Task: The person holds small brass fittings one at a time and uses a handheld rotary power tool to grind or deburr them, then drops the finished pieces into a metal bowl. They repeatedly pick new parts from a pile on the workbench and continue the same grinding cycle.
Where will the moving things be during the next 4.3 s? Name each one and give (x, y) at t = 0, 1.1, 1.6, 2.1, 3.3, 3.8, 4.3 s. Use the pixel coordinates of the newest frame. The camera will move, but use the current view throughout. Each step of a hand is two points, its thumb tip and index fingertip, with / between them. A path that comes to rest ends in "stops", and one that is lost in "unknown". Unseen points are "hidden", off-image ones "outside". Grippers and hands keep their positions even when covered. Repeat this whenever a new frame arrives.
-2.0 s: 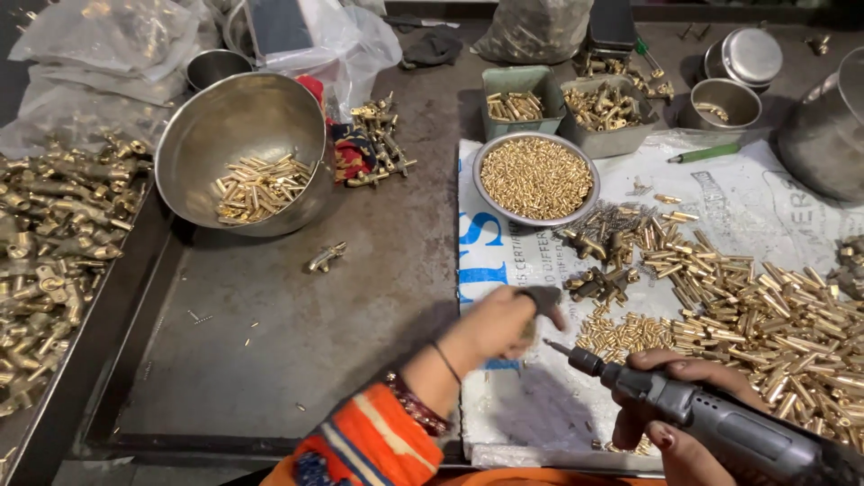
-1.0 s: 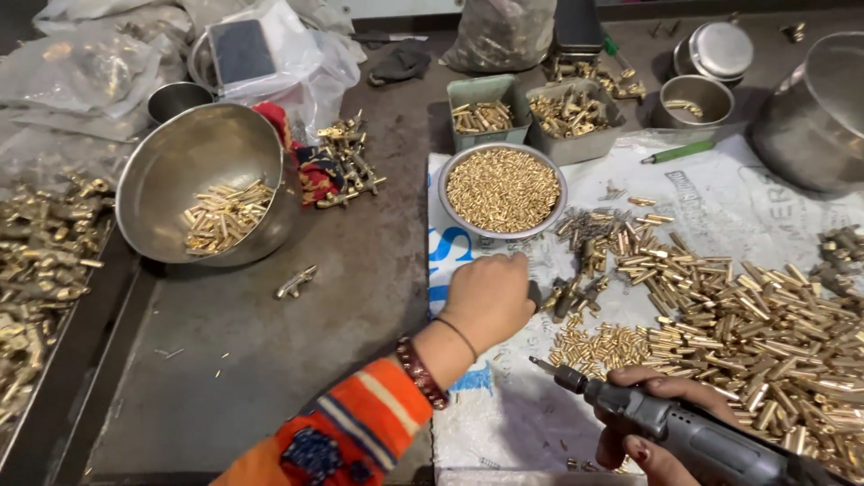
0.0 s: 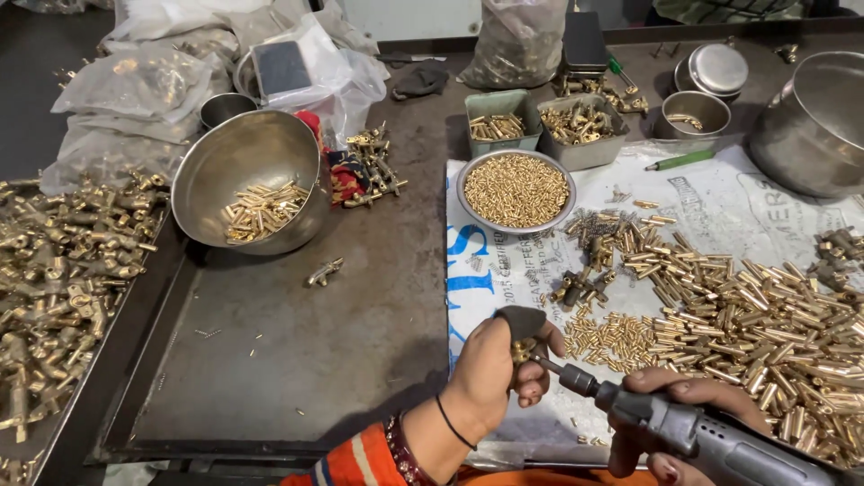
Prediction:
gray handheld rotary power tool: (689, 432) (697, 406) (689, 426) (709, 427) (690, 403) (655, 446) (689, 429)
brass valve fitting: (521, 352) (294, 192) hidden hidden hidden hidden hidden
brass valve fitting: hidden hidden (558, 280) (528, 350) hidden (333, 242) (333, 242)
left hand: (527, 311)/(554, 349) (360, 225)/(391, 195) (533, 284)/(551, 258) (534, 316)/(551, 340) (503, 321)/(515, 315) (557, 293)/(567, 278) (524, 302)/(539, 300)
right hand: (654, 450)/(677, 387) (676, 432)/(687, 371) (669, 403)/(645, 377) (704, 432)/(704, 376) (671, 426)/(669, 370) (619, 460)/(637, 410) (663, 447)/(686, 393)

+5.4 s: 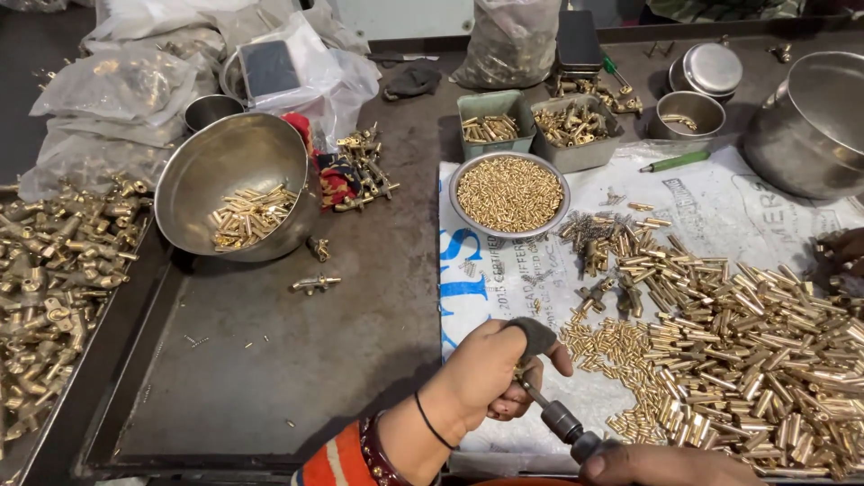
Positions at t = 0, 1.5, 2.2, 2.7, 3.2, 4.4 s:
gray handheld rotary power tool: (589, 448) (687, 440) (673, 456) (702, 459) (687, 477) (677, 442)
brass valve fitting: hidden (510, 310) (522, 364) (528, 364) (531, 383) hidden
left hand: (541, 336)/(563, 373) (504, 274)/(526, 278) (535, 321)/(552, 353) (536, 306)/(571, 367) (551, 336)/(579, 376) (494, 283)/(503, 263)
right hand: (640, 474)/(611, 459) (712, 446)/(688, 409) (647, 471)/(676, 419) (682, 478)/(691, 419) (722, 476)/(683, 445) (645, 463)/(673, 407)

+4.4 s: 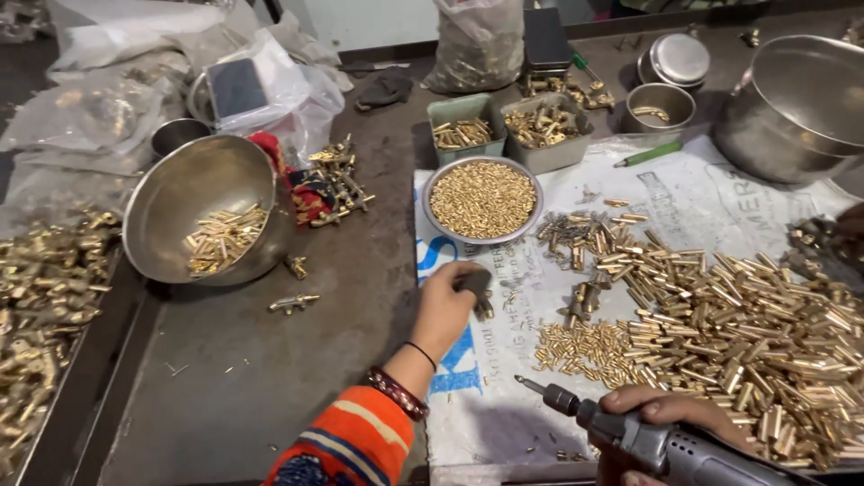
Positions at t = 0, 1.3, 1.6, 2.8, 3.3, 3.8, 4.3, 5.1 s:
gray handheld rotary power tool: (655, 446) (654, 467) (673, 471) (583, 459) (579, 454) (641, 456) (670, 471) (671, 475)
brass valve fitting: (482, 302) (498, 389) (496, 389) (403, 322) hidden hidden hidden hidden
brass valve fitting: hidden (500, 309) (500, 309) (500, 309) (498, 347) (496, 378) (509, 386) (511, 398)
left hand: (473, 291)/(481, 270) (504, 345)/(531, 381) (500, 330)/(538, 386) (365, 311)/(418, 277) (511, 321)/(508, 296) (501, 334)/(509, 340) (516, 342)/(537, 385) (515, 346)/(543, 375)
right hand: (625, 469)/(649, 411) (638, 480)/(651, 428) outside/(667, 433) (746, 451)/(717, 437) (700, 422)/(674, 414) (680, 460)/(651, 431) (703, 471)/(671, 431) (710, 480)/(682, 444)

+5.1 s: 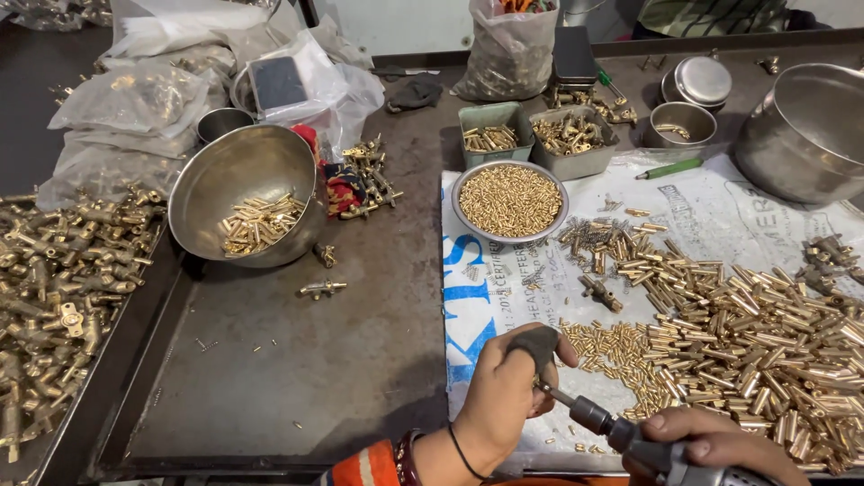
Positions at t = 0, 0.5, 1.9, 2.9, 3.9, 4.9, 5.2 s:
gray handheld rotary power tool: (686, 468) (685, 462) (687, 457) (707, 443) (681, 451) (653, 422) (655, 410)
brass valve fitting: (537, 382) hidden (203, 293) (203, 293) (203, 293) (203, 293) (181, 293)
brass valve fitting: (599, 293) (599, 293) (545, 361) (512, 381) (491, 370) hidden hidden
brass valve fitting: (321, 289) (321, 289) (321, 289) (321, 289) (321, 289) (321, 289) (247, 311)
left hand: (541, 334)/(568, 362) (365, 261)/(356, 255) (560, 331)/(572, 367) (518, 327)/(552, 367) (491, 316)/(523, 339) (348, 292)/(342, 246) (273, 331)/(255, 288)
right hand: (724, 475)/(697, 439) (720, 467)/(691, 429) (730, 460)/(695, 423) (698, 471)/(697, 404) (670, 480)/(676, 410) (682, 415)/(656, 395) (679, 391)/(652, 382)

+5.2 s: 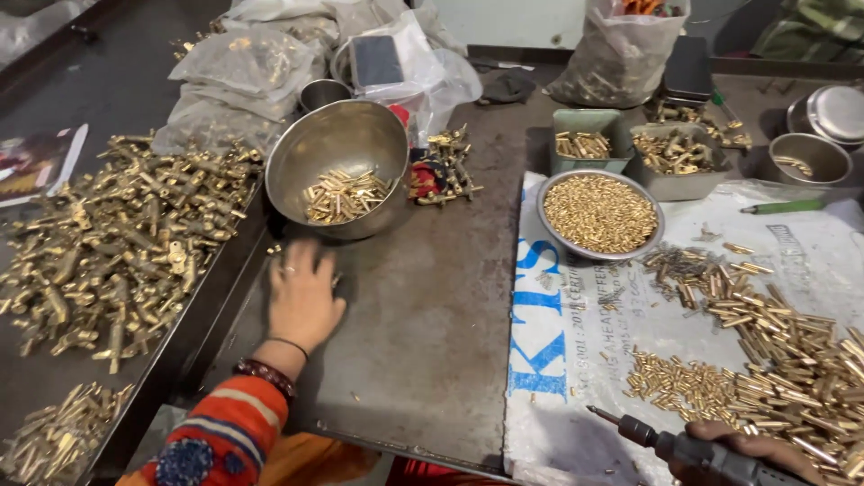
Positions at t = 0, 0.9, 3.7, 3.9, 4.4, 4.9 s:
gray handheld rotary power tool: (722, 467) (699, 454) hidden hidden hidden hidden
right hand: (756, 453)/(724, 437) (732, 436)/(705, 423) outside/(808, 482) (855, 465)/(836, 438) outside/(850, 456) outside

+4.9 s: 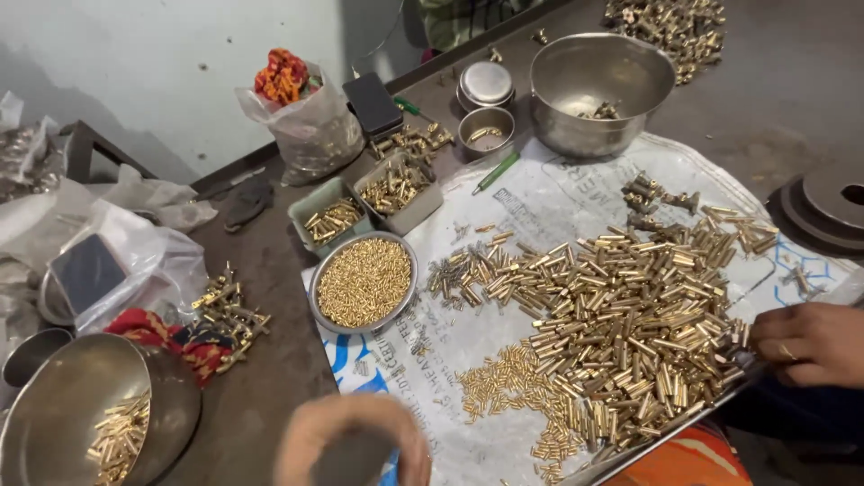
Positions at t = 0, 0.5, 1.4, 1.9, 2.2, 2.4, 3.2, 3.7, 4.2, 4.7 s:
brass valve fitting: hidden hidden (657, 230) (642, 229) (451, 347) (421, 354) (437, 354) (437, 366) (438, 343) (427, 334)
left hand: (337, 441)/(369, 448) (452, 369)/(476, 360) (425, 351)/(439, 344) (452, 375)/(465, 356) (457, 375)/(451, 342) (439, 356)/(438, 349) (443, 367)/(443, 341) (444, 381)/(447, 359) (449, 356)/(451, 332) (448, 341)/(451, 323)
right hand: (782, 375)/(770, 360) (778, 373)/(762, 356) (662, 232)/(671, 226) (648, 224)/(649, 223) (462, 342)/(466, 328) (465, 286)/(462, 275) (446, 327)/(441, 314) (442, 360)/(437, 350) (440, 341)/(436, 328) (509, 259)/(506, 252)

